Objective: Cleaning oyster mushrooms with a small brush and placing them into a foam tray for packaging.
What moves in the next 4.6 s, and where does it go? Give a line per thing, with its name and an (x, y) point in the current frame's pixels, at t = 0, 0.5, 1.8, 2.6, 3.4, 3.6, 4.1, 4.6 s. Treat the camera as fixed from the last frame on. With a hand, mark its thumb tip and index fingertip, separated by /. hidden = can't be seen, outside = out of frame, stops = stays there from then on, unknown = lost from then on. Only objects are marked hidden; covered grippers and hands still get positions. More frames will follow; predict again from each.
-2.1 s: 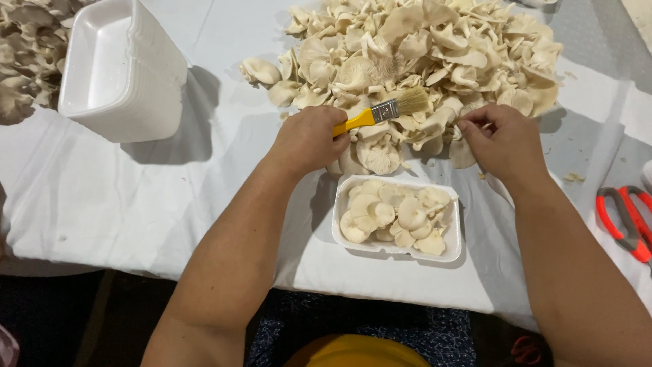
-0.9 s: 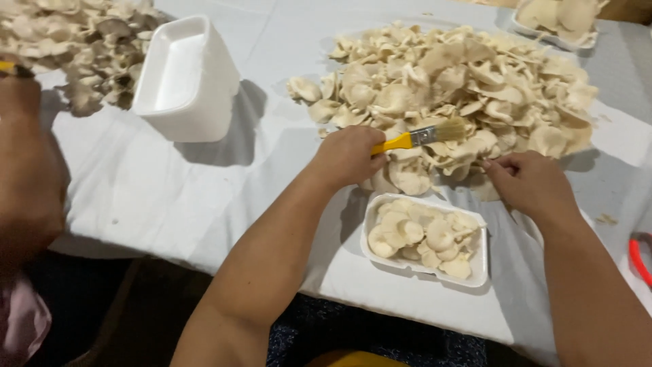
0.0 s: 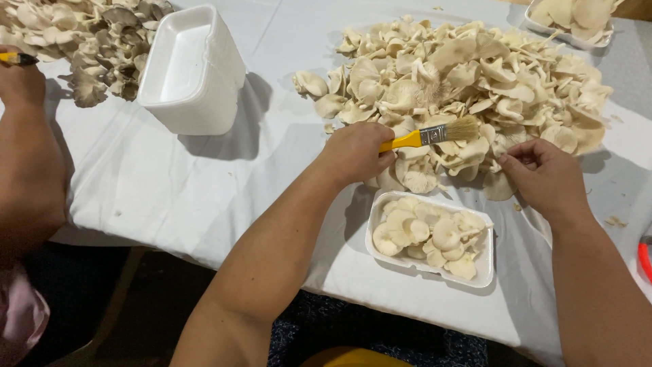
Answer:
right hand: (504, 159)/(508, 160) (500, 157)/(506, 150) (514, 155)/(521, 150) (513, 157)/(520, 157) (513, 161)/(518, 156) (511, 160)/(517, 155) (509, 154)/(508, 145) (517, 156)/(515, 150)

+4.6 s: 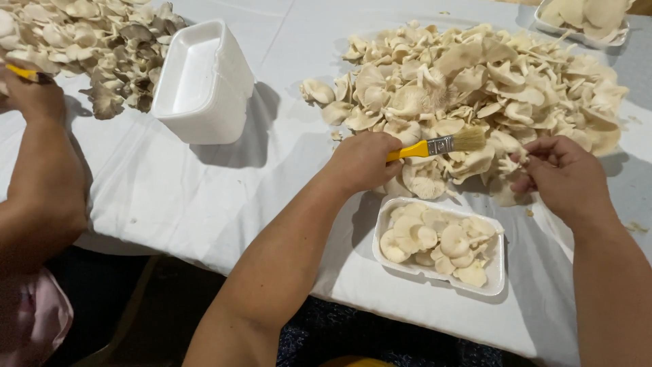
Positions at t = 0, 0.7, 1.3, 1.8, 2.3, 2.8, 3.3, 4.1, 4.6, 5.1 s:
small yellow-handled brush: (427, 148) (428, 147) (425, 145) (427, 147) (425, 148) (427, 146) (436, 158) (424, 140) (431, 148) (403, 114)
small cream oyster mushroom: (510, 163) (508, 160) (507, 168) (510, 164) (508, 160) (508, 159) (489, 155) (490, 155) (479, 163) (493, 257)
left hand: (396, 164)/(392, 163) (397, 163)/(393, 163) (396, 163)/(388, 164) (402, 165)/(400, 153) (399, 166)/(400, 153) (400, 162)/(398, 154) (405, 172)/(403, 166) (395, 162)/(394, 152) (410, 162)/(392, 169) (387, 136)/(372, 144)
right hand: (528, 160)/(526, 154) (521, 165)/(523, 161) (513, 172)/(520, 167) (514, 185)/(522, 173) (519, 165)/(527, 157) (525, 155)/(524, 147) (507, 158)/(509, 154) (505, 160)/(508, 155) (497, 172)/(497, 164) (504, 247)/(504, 254)

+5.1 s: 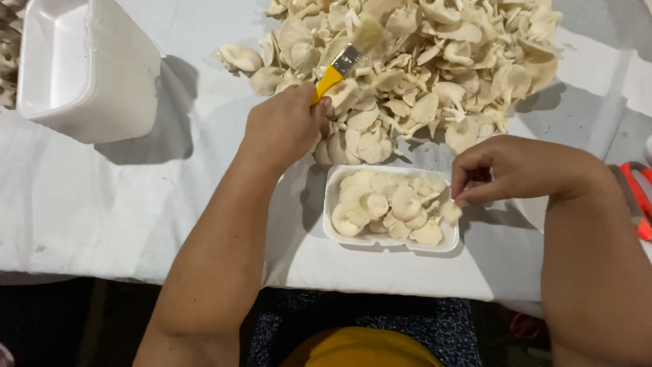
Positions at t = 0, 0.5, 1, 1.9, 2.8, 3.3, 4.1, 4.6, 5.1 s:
small yellow-handled brush: (336, 71) (347, 75) (356, 77) (364, 87) (364, 89) (365, 90) (366, 92) (388, 107) (370, 95)
small cream oyster mushroom: (449, 211) (436, 210) (440, 210) hidden hidden hidden hidden hidden hidden
cream oyster mushroom: hidden hidden hidden (448, 115) (451, 111) (450, 109) (448, 94) (450, 95) (445, 98)
left hand: (323, 100)/(309, 111) (327, 102)/(312, 112) (337, 105)/(320, 117) (343, 112)/(328, 122) (344, 113)/(330, 121) (344, 113)/(330, 120) (345, 116)/(327, 125) (361, 128)/(348, 134) (347, 119)/(331, 123)
right hand: (458, 200)/(458, 207) (443, 203)/(450, 206) (469, 138)/(465, 142) (457, 122)/(468, 123) (461, 126)/(465, 123) (455, 119)/(468, 121) (470, 95)/(470, 89) (470, 97)/(468, 95) (463, 104)/(461, 100)

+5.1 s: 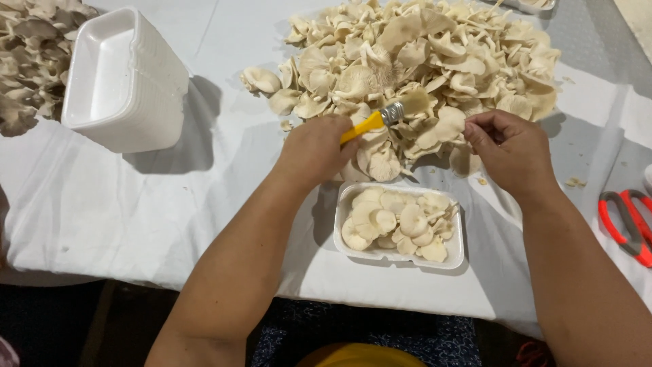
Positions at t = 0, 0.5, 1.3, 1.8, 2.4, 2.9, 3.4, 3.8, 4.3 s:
small yellow-handled brush: (381, 118) (380, 112) (400, 141) (383, 113) (405, 138) (397, 126) (394, 126) (389, 124) (388, 122)
cream oyster mushroom: (450, 123) (451, 123) (447, 128) (450, 127) (452, 129) (451, 243) (439, 240) (438, 247) (438, 247)
left hand: (359, 140)/(343, 143) (357, 135)/(344, 141) (374, 157)/(358, 162) (360, 135)/(345, 144) (376, 154)/(360, 158) (371, 144)/(354, 150) (368, 145)/(354, 150) (365, 144)/(349, 150) (364, 141)/(348, 149)
right hand: (468, 130)/(465, 126) (467, 129)/(466, 129) (466, 136)/(457, 132) (468, 134)/(456, 136) (458, 140)/(459, 139) (457, 228)/(462, 223) (444, 228)/(460, 221) (467, 194)/(459, 201) (463, 145)/(465, 137)

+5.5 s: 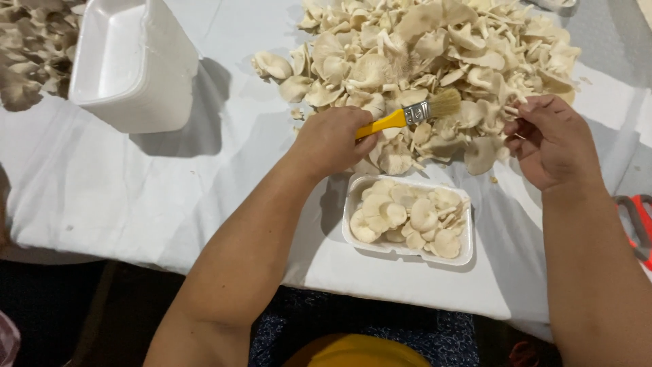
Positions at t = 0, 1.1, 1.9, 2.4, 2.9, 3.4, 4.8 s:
small yellow-handled brush: (404, 117) (405, 117) (405, 122) (412, 129) (400, 122) (415, 132) (418, 138)
round cream oyster mushroom: (496, 115) (495, 105) (469, 115) (464, 119) (471, 118) (462, 122) (463, 123)
left hand: (377, 135)/(364, 140) (378, 135)/(365, 140) (379, 140)/(363, 144) (381, 147)/(370, 150) (373, 139)/(361, 140) (384, 149)/(370, 150) (385, 151)/(372, 154)
right hand: (521, 108)/(533, 106) (511, 102)/(519, 99) (491, 113)/(490, 108) (493, 114)/(493, 121) (499, 112)/(498, 116) (489, 116)/(489, 121) (486, 122)/(483, 127)

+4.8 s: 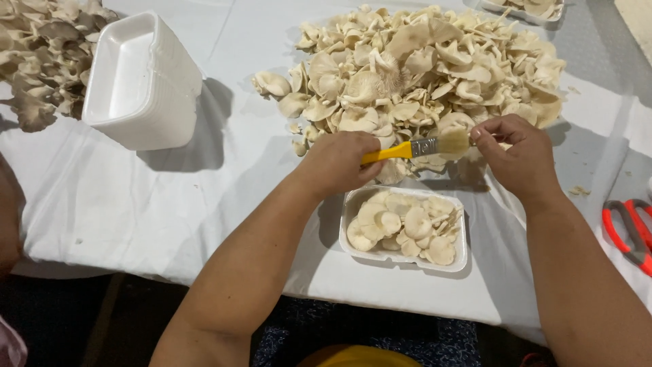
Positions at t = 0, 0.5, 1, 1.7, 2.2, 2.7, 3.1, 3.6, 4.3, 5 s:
small yellow-handled brush: (412, 149) (406, 146) (408, 146) (402, 132) (388, 114) (389, 118) (391, 121) stops
round cream oyster mushroom: (455, 134) (457, 133) (460, 133) (465, 129) (403, 182) (409, 216) (452, 242) (442, 246) stops
left hand: (381, 162)/(368, 165) (378, 161)/(365, 164) (383, 161)/(365, 164) (379, 148)/(365, 157) (368, 139)/(356, 140) (370, 140)/(358, 141) (371, 139)/(352, 149) stops
right hand: (477, 133)/(475, 137) (487, 126)/(487, 127) (491, 123)/(493, 125) (493, 122)/(493, 126) (424, 169)/(430, 174) (418, 194)/(420, 194) (451, 214)/(445, 217) (440, 222)/(449, 221) (453, 186)/(445, 184) (576, 154)/(581, 156)

